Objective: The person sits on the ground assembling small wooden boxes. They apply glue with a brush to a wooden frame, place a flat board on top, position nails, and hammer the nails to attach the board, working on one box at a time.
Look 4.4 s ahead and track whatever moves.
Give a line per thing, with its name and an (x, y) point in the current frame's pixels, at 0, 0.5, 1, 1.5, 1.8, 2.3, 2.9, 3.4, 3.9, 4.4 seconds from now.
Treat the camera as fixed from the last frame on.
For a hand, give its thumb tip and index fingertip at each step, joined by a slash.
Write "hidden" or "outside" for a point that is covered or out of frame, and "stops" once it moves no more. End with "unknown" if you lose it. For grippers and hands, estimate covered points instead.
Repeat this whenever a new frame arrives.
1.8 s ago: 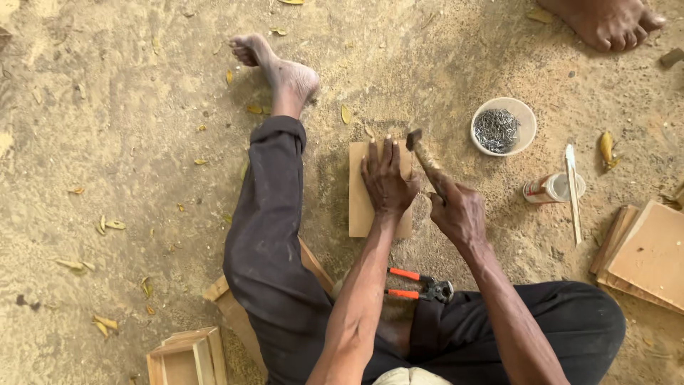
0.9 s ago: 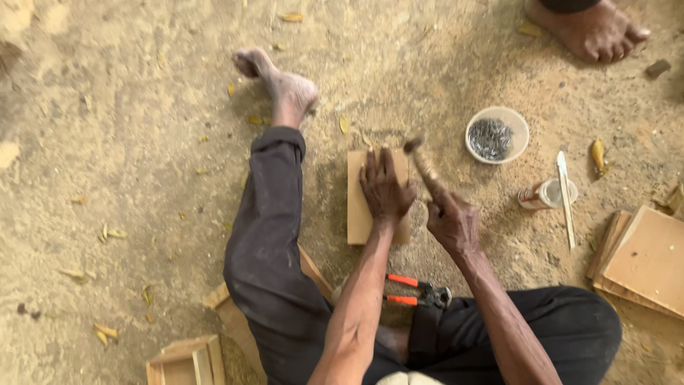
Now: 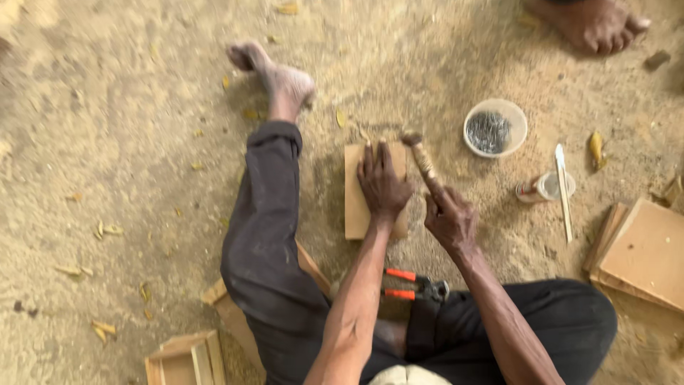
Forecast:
hammer with wooden handle: (425, 168) (420, 165) (410, 165) (438, 217) (429, 218) (431, 218) (431, 216) (450, 210) (459, 211) (462, 217)
small metal nail: hidden hidden hidden hidden hidden hidden hidden (380, 178) (393, 173) (399, 177)
left hand: (407, 177)/(381, 141) (405, 174)/(378, 141) (402, 172)/(374, 137) (450, 136)/(462, 130) (455, 125)/(454, 135) (458, 128)/(456, 137) (413, 138)/(415, 141) (378, 175)/(378, 171) (393, 167)/(392, 164) (393, 172)/(397, 169)
right hand: (429, 194)/(429, 172) (426, 196)/(423, 178) (425, 196)/(414, 173) (416, 241)/(442, 216) (408, 241)/(431, 212) (405, 239)/(430, 211) (408, 238)/(432, 213) (434, 229)/(457, 201) (434, 236)/(453, 203) (407, 202)/(433, 167)

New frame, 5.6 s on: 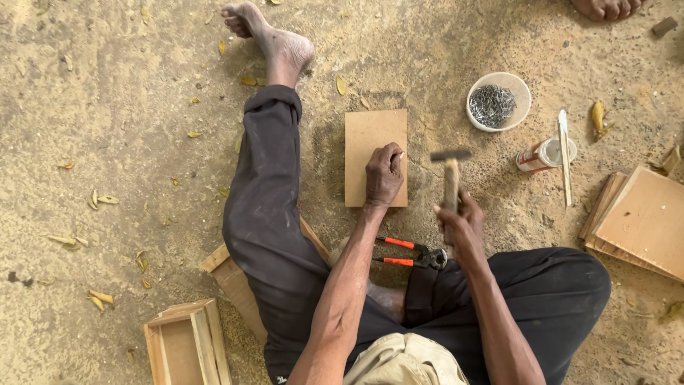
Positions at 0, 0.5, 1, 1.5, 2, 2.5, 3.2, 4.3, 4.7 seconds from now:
hammer with wooden handle: (451, 183) (430, 153) (451, 165) (424, 172) (421, 174) (425, 168) (421, 168) (426, 174) (424, 169)
left hand: (399, 153)/(398, 150) (400, 155)/(398, 153) (399, 154)/(398, 149) (399, 154)/(394, 145) (396, 155)/(393, 145) (408, 174)/(389, 146) (404, 174)/(388, 145) stops
right hand: (440, 211)/(456, 187) (423, 177)/(433, 156) (441, 198)/(459, 173) (428, 204)/(436, 178) (431, 205)/(431, 181) (432, 198)/(435, 176) (431, 202)/(431, 178) (433, 200)/(433, 179) (429, 204)/(432, 179)

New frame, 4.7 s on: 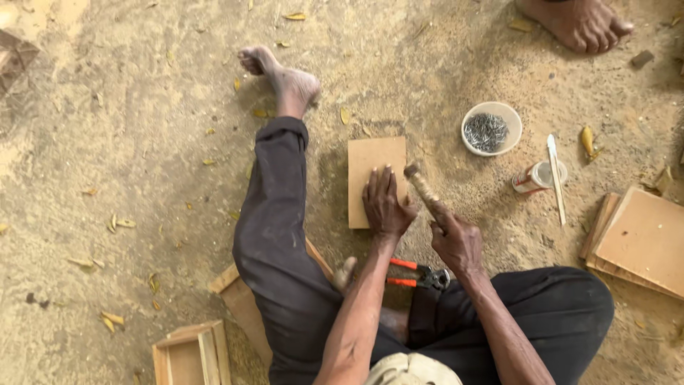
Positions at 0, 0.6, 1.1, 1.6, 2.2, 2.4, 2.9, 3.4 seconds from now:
hammer with wooden handle: (425, 192) (425, 193) (423, 193) (455, 220) (461, 243) stops
left hand: (405, 199)/(391, 173) (406, 199)/(383, 165) (407, 197)/(385, 164) (390, 182)/(378, 159) (366, 170)/(357, 140) (358, 180)/(342, 166) (344, 198)/(333, 202) (342, 211)/(331, 214)
right hand: (433, 227)/(435, 202) (429, 223)/(433, 201) (436, 224)/(432, 201) (450, 242)/(465, 220) (387, 243)/(389, 228) (400, 231)/(412, 206) (404, 212)/(423, 193) (410, 207)/(423, 193)

